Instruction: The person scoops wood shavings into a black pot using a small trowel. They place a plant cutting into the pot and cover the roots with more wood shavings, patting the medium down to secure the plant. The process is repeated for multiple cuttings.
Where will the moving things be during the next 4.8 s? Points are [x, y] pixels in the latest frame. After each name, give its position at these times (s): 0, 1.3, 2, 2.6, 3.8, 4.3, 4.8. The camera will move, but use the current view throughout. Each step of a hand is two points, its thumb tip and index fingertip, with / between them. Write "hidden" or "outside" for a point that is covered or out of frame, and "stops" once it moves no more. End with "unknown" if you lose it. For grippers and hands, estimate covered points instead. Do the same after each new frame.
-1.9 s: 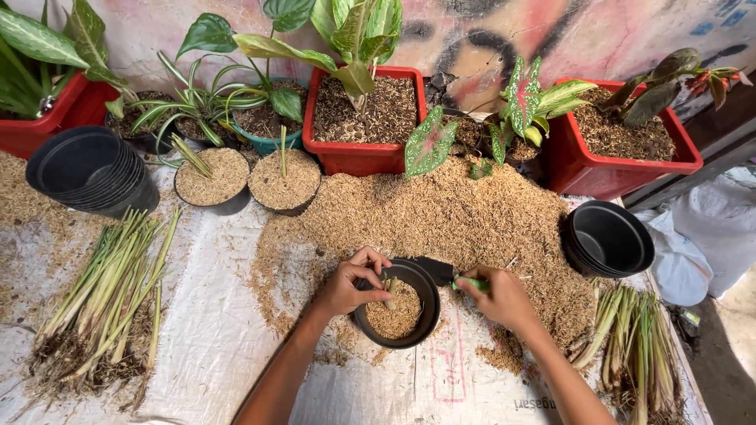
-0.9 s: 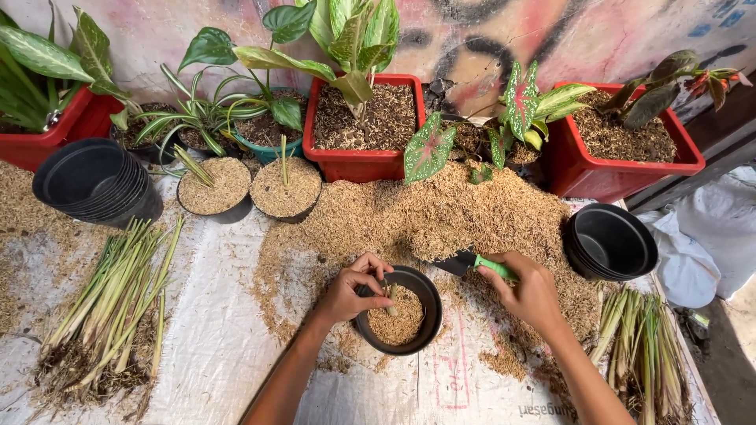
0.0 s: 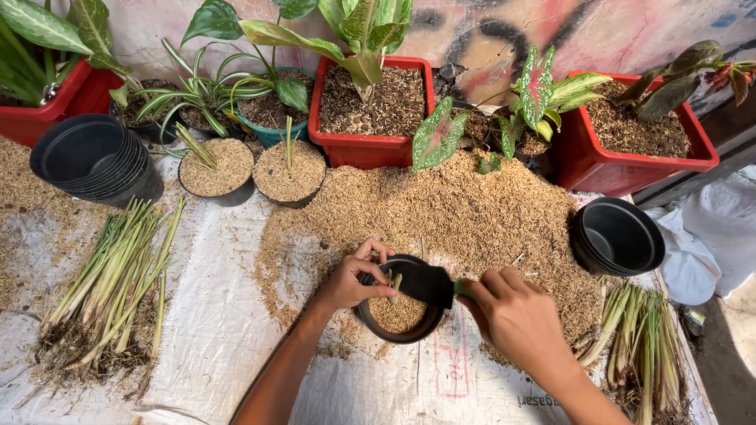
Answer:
black trowel with green handle: [446, 288] [464, 252] [479, 251] [449, 286] [427, 249] [428, 255] [438, 255]
right hand: [460, 298]/[466, 286] [469, 266]/[480, 268] [488, 264]/[495, 258] [465, 294]/[465, 289] [421, 258]/[424, 239] [424, 268]/[425, 245] [433, 265]/[439, 257]

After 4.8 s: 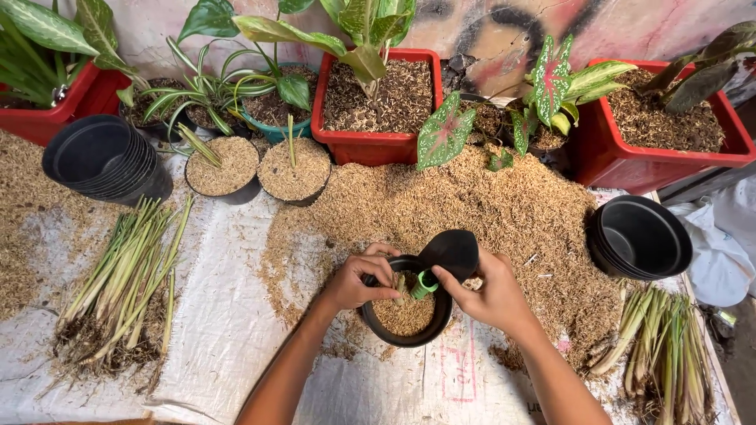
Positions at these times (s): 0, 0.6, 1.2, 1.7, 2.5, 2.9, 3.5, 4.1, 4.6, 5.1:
black trowel with green handle: [442, 261] [435, 253] [426, 261] [422, 260] [433, 254] [444, 252] [438, 283] [431, 280] [438, 285] [421, 304]
right hand: [436, 272]/[442, 263] [431, 264]/[434, 253] [423, 274]/[424, 267] [417, 273]/[417, 269] [426, 264]/[430, 266] [435, 267]/[439, 273] [432, 301]/[429, 304] [428, 299]/[427, 301] [435, 307]/[432, 309] [420, 326]/[415, 325]

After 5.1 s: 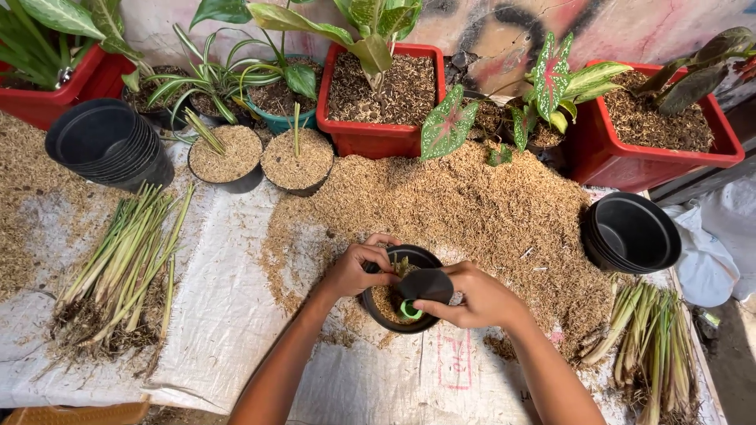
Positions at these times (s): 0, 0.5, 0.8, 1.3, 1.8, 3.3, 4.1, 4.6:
black trowel with green handle: [423, 288] [441, 268] [427, 277] [418, 290] [429, 286] [452, 253] [459, 240] [461, 226]
pale green stalk cutting: [399, 268] [403, 273] [403, 266] [404, 265] [404, 268] [401, 278] [415, 268] [415, 268]
left hand: [399, 280]/[392, 277] [400, 279]/[393, 278] [401, 278]/[394, 278] [400, 278]/[396, 275] [401, 278]/[395, 276] [400, 284]/[392, 275] [390, 251]/[402, 243] [410, 244]/[409, 240]
right hand: [422, 309]/[418, 309] [436, 288]/[433, 291] [425, 298]/[423, 299] [415, 306]/[414, 308] [423, 309]/[422, 310] [442, 270]/[450, 280] [456, 252]/[462, 254] [455, 231]/[474, 218]

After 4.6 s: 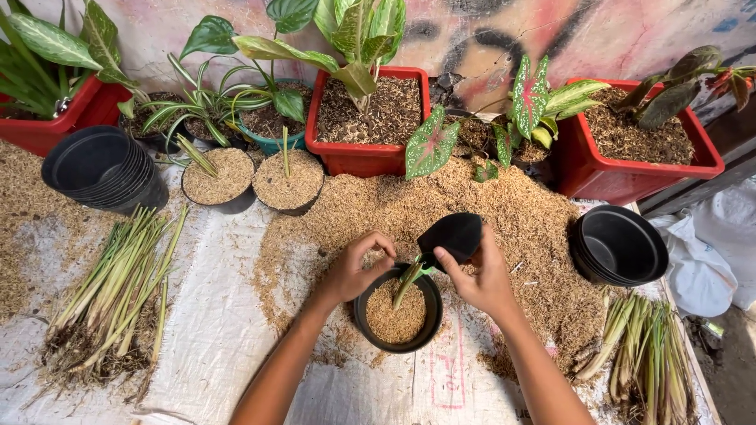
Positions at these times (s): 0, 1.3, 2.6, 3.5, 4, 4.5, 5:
black trowel with green handle: [444, 243] [429, 261] [415, 254] [424, 256] [429, 257] [430, 266] [426, 283]
left hand: [396, 261]/[396, 257] [399, 296]/[388, 288] [399, 295]/[390, 287] [398, 292]/[390, 286] stops
right hand: [438, 248]/[457, 235] [427, 276]/[441, 268] [409, 270]/[416, 268] [418, 271]/[422, 265] [425, 272]/[438, 249] [427, 282]/[433, 236] [426, 298]/[424, 263]

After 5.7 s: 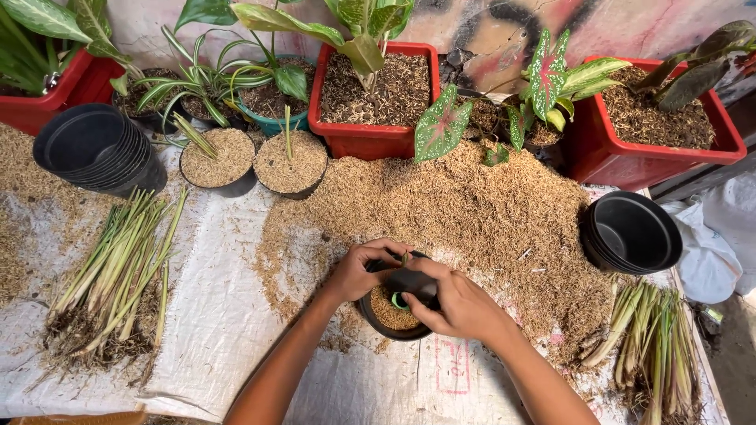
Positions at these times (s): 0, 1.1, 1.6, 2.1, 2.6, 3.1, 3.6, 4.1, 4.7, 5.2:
black trowel with green handle: [409, 286] [434, 279] [436, 256] [425, 250] [511, 189] [459, 257] [458, 244] [445, 234] [457, 231] [464, 248]
pale green stalk cutting: [404, 260] [403, 274] stops
left hand: [406, 275]/[404, 267] [405, 276]/[402, 270] [403, 277]/[400, 272] [406, 276]/[403, 271] [406, 281]/[402, 276] [404, 279]/[400, 273] [404, 278]/[401, 274] [406, 280]/[402, 275] [394, 262]/[401, 252] [391, 260]/[402, 242]
right hand: [411, 300]/[411, 274] [437, 297]/[439, 258] [431, 265]/[443, 227] [416, 276]/[414, 251] [511, 223]/[503, 210] [477, 281]/[469, 265] [468, 268]/[464, 251] [448, 249]/[456, 239] [477, 252]/[473, 237] [486, 264]/[482, 251]

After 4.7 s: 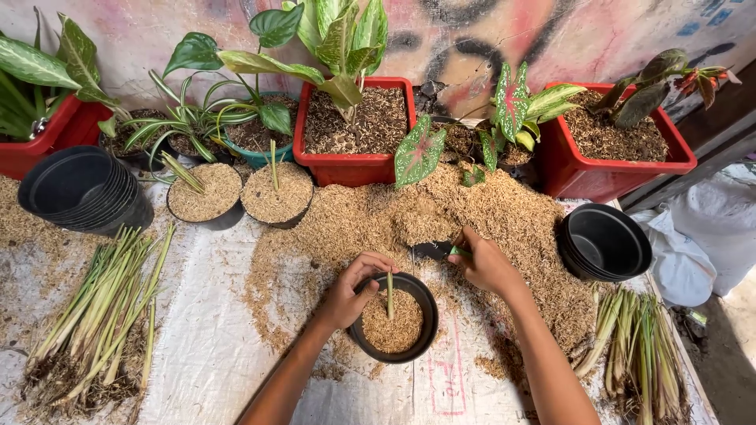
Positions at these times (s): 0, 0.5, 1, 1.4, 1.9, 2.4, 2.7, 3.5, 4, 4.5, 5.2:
black trowel with green handle: [441, 248] [448, 264] [437, 280] [433, 290] [441, 273] [416, 255] [429, 245] [438, 242] [458, 254] [470, 298] [435, 316]
left hand: [381, 282]/[388, 272] [378, 280]/[388, 262] [392, 301]/[391, 283] [391, 299]/[390, 289] [393, 298]/[391, 292] [391, 298]/[387, 293] [391, 299]/[387, 295] [390, 294]/[391, 291] stops
right hand: [462, 267]/[457, 253] [470, 278]/[465, 266] [461, 295]/[456, 282] [459, 301]/[451, 289] [462, 282]/[461, 283] [426, 275]/[429, 269] [438, 267]/[442, 261] [450, 258]/[451, 246] [477, 269]/[475, 258] [501, 310]/[488, 284] [459, 313]/[462, 319]

